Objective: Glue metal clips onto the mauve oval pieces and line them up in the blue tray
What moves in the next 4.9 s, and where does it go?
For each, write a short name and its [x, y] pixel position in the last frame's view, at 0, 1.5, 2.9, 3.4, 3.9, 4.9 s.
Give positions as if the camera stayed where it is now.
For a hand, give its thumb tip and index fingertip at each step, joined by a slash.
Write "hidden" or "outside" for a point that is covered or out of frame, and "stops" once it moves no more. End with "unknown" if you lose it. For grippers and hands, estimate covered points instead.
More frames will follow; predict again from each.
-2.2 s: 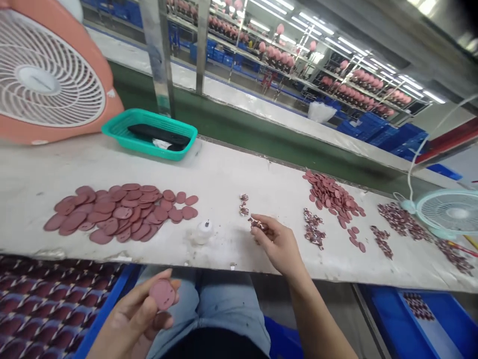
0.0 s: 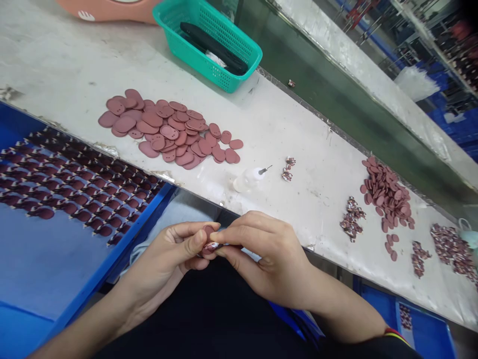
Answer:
clear plastic glue bottle: [249, 179] [249, 179] [249, 179] [249, 179] [249, 179] [252, 197]
mauve oval piece: [208, 237] [211, 216] hidden hidden [28, 227] [47, 219]
small metal clip: [212, 245] [213, 228] hidden hidden [36, 225] hidden
small metal clip: [291, 84] [291, 84] [291, 84] [298, 93] [305, 103] hidden
left hand: [212, 232]/[217, 232] [181, 225]/[202, 213] unknown
right hand: [221, 248]/[212, 248] [215, 241]/[210, 228] [339, 138]/[350, 135] unknown

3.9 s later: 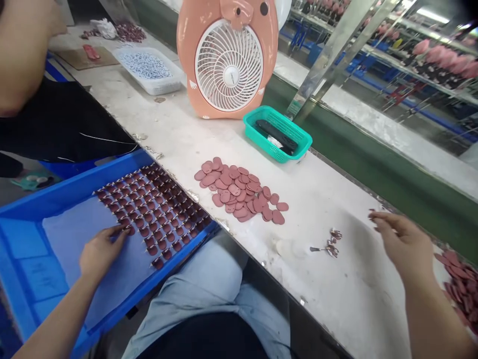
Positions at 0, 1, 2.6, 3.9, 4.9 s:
clear plastic glue bottle: [293, 248] [307, 271] outside hidden [301, 242]
mauve oval piece: [125, 231] [139, 230] stops
mauve oval piece: hidden [224, 232] [259, 287] [257, 291] hidden
left hand: [137, 226]/[130, 233] [221, 233]/[228, 231] [263, 290]/[260, 270] [259, 296]/[258, 275] unknown
right hand: [376, 219]/[371, 217] [298, 273]/[291, 262] outside/[315, 319] unknown

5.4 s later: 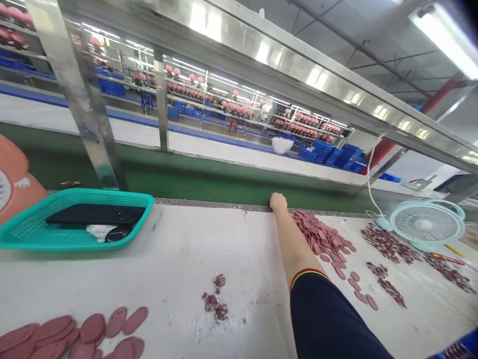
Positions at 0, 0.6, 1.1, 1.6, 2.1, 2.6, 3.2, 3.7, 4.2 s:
right hand: [262, 187]/[263, 184] outside unknown

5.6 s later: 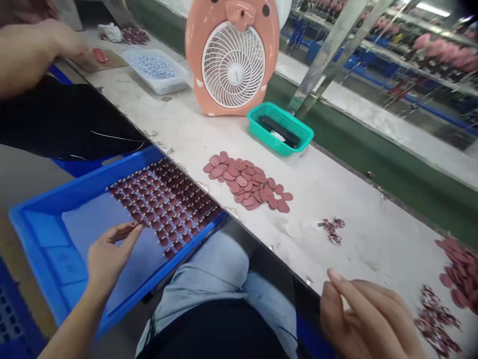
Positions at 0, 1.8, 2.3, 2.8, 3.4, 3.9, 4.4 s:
mauve oval piece: hidden hidden hidden hidden hidden [284, 283] [250, 240]
small metal clip: hidden hidden hidden [307, 123] [335, 186] [357, 244] [357, 244]
right hand: [334, 280]/[336, 277] [450, 208]/[440, 204] [421, 194]/[429, 195] [311, 125]/[315, 122] [342, 181]/[344, 180] [298, 278]/[266, 261] [298, 245]/[291, 246]

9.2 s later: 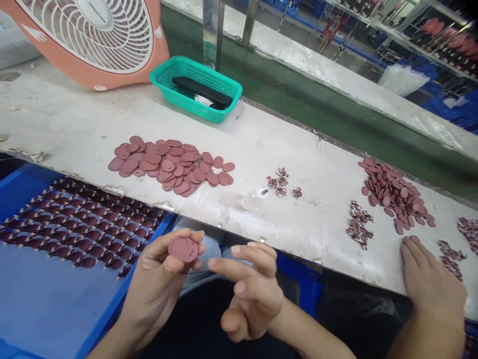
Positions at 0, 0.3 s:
mauve oval piece: [183, 249] [190, 263]
left hand: [186, 257]/[184, 234] [188, 281]/[186, 250]
right hand: [223, 318]/[233, 292] [201, 271]/[211, 283]

